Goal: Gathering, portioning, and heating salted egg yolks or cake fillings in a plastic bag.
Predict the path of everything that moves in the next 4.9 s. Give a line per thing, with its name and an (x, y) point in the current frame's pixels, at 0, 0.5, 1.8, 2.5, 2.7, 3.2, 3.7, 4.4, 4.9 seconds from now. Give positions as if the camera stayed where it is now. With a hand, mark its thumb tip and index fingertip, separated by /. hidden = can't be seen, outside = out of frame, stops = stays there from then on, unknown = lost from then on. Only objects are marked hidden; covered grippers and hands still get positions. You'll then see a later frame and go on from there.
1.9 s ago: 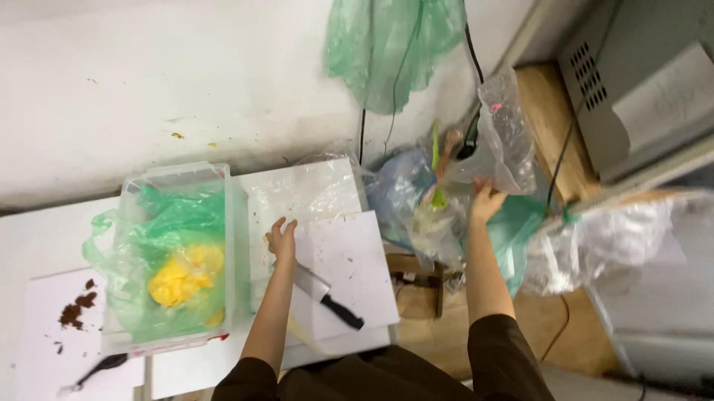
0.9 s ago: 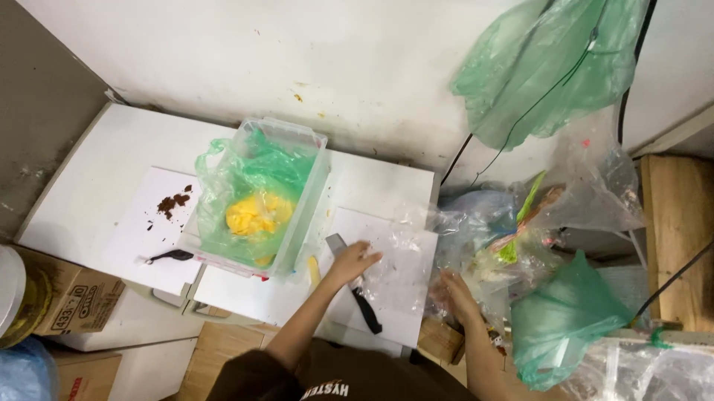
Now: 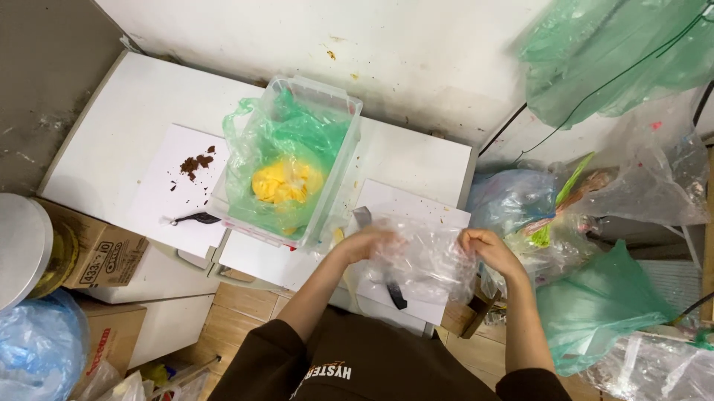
clear plastic wrap: (424, 258) (425, 201) (488, 279) outside outside outside outside outside outside
pale yellow piping bag: (340, 239) (340, 239) (400, 258) outside outside outside outside outside outside
left hand: (382, 219)/(395, 220) (412, 227)/(407, 189) (406, 265)/(406, 248) outside outside outside outside outside outside
right hand: (470, 244)/(471, 250) (418, 223)/(424, 204) (488, 282)/(494, 269) outside outside outside outside outside outside

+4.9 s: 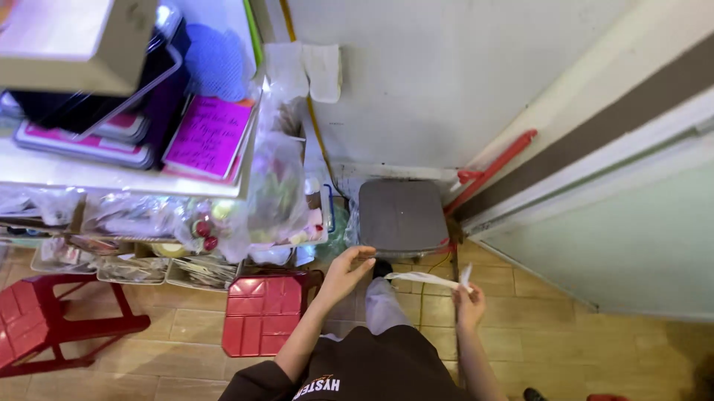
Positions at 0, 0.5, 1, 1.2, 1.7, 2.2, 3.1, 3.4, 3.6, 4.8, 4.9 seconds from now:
pale yellow piping bag: (426, 278) (437, 245) hidden hidden hidden hidden hidden hidden hidden hidden hidden
left hand: (371, 263)/(372, 252) (368, 260)/(363, 248) (288, 318)/(279, 306) outside outside outside outside outside outside outside outside
right hand: (462, 285)/(468, 281) (445, 260)/(445, 258) (333, 290)/(326, 288) (237, 361)/(231, 366) outside outside outside outside outside unknown

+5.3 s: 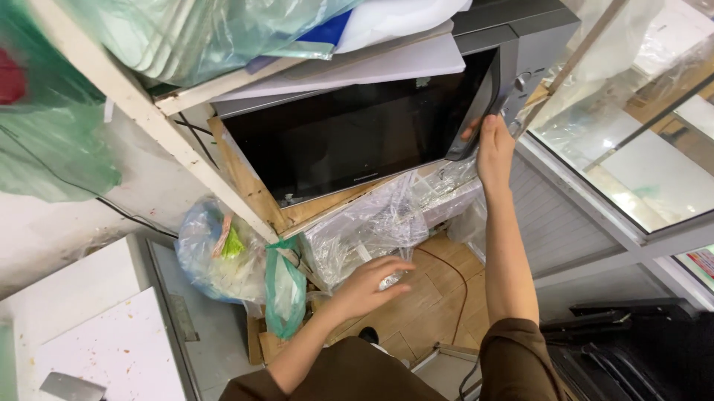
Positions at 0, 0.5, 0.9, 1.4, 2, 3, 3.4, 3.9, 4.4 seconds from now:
microwave door: (363, 134) (390, 243) (281, 272) (227, 300) (259, 285) stops
small plastic bag of orange egg yolks: hidden (360, 104) (360, 104) (321, 121) (398, 216) (404, 256) (406, 258) (409, 265) (404, 262)
left hand: (410, 290)/(415, 270) (460, 378)/(472, 336) outside outside (341, 313)/(354, 303) (391, 252)/(379, 225) (398, 257)/(390, 232) (397, 265)/(395, 245) (406, 269)/(391, 244)
right hand: (492, 116)/(474, 125) (564, 241)/(541, 244) (338, 136)/(346, 123) (332, 119)/(336, 99) (424, 217)/(417, 210) (411, 264)/(412, 230) (409, 261)/(407, 244) (415, 268)/(410, 249) (416, 251)/(409, 247)

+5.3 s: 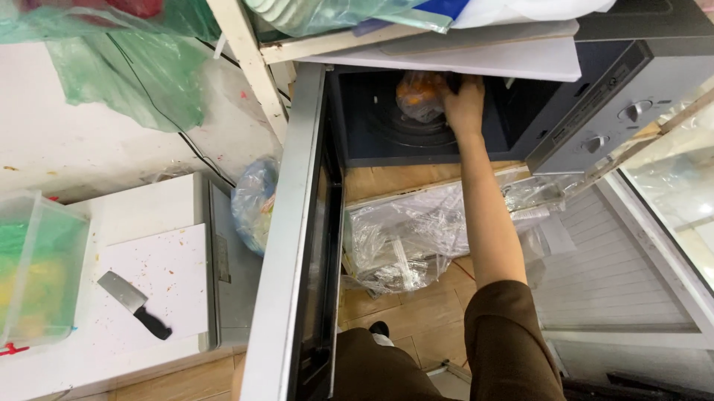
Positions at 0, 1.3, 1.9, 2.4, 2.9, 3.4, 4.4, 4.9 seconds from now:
microwave timer knob: (594, 144) (526, 114) (539, 128) (523, 135) hidden hidden hidden hidden
clear plastic storage box: (39, 273) (39, 273) (39, 273) (39, 273) (39, 273) (39, 273) outside outside
green plastic bag with yellow filling: (31, 278) (31, 278) (31, 278) (31, 278) (31, 278) (31, 278) (31, 278) outside
right hand: (431, 83)/(452, 67) (522, 112)/(523, 127) (535, 128)/(536, 145) (518, 134)/(522, 150) (504, 208)/(501, 219) (410, 270)/(409, 274) (264, 350)/(265, 340) outside

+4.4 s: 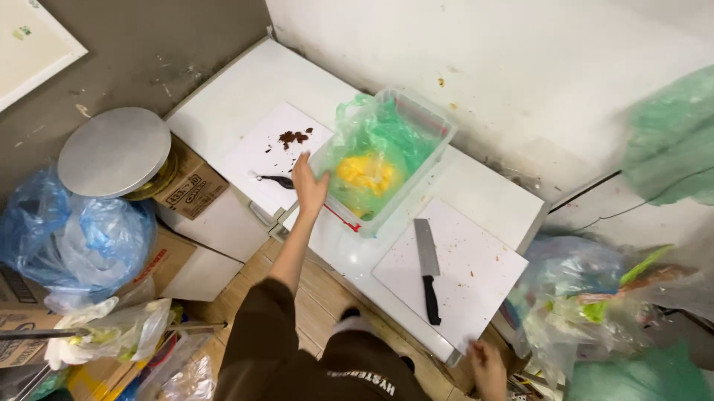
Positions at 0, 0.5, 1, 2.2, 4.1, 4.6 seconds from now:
clear plastic storage box: (382, 163) (377, 147) (377, 147) (386, 155) (518, 133) (496, 185)
green plastic bag with yellow filling: (374, 158) (368, 142) (380, 157) (383, 155) hidden (489, 191)
white cutting board with light crumbs: (450, 273) (450, 273) (450, 273) (457, 250) (482, 196) (360, 158)
black-handled cleaver: (427, 271) (427, 271) (427, 271) (444, 257) (464, 220) (343, 172)
white board with chocolate bits: (279, 158) (279, 158) (279, 158) (279, 158) (279, 158) (281, 129)
dark chocolate piping bag: (278, 180) (278, 180) (278, 180) (278, 180) (278, 180) (291, 162)
left hand: (327, 173)/(307, 153) (366, 159)/(372, 150) (381, 203)/(381, 206) (339, 165)/(347, 139) (443, 193)/(445, 187) (286, 157)/(295, 158)
right hand: (467, 348)/(470, 341) (366, 208)/(369, 187) (361, 173)/(366, 169) (450, 308)/(478, 315) (516, 304)/(515, 298) (394, 233)/(398, 231)

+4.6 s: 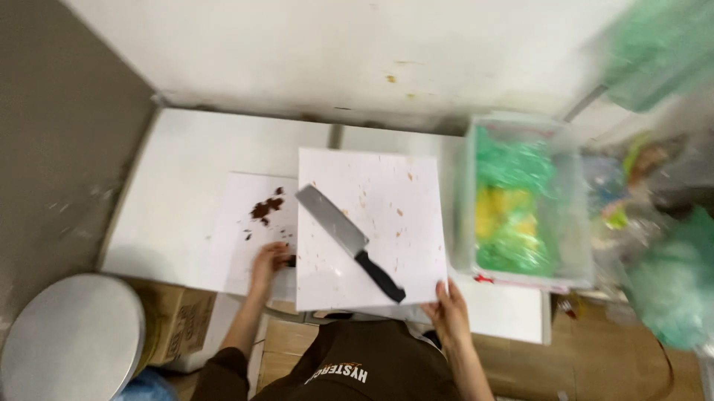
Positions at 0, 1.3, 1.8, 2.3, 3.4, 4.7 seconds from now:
white cutting board with light crumbs: (370, 228) (396, 291) (391, 265) (392, 254) (615, 259) hidden
black-handled cleaver: (350, 243) (379, 303) (372, 281) (374, 269) hidden hidden
white board with chocolate bits: (259, 232) (316, 163) (396, 158) (401, 156) (352, 129) (352, 129)
dark chocolate piping bag: (289, 261) (331, 192) (416, 186) (425, 179) (633, 212) hidden
left hand: (273, 250)/(282, 244) (286, 199)/(271, 182) (369, 191)/(351, 173) (363, 193)/(355, 176) outside outside
right hand: (440, 283)/(437, 274) (444, 327)/(443, 325) (436, 314)/(428, 319) (440, 302)/(430, 308) outside outside

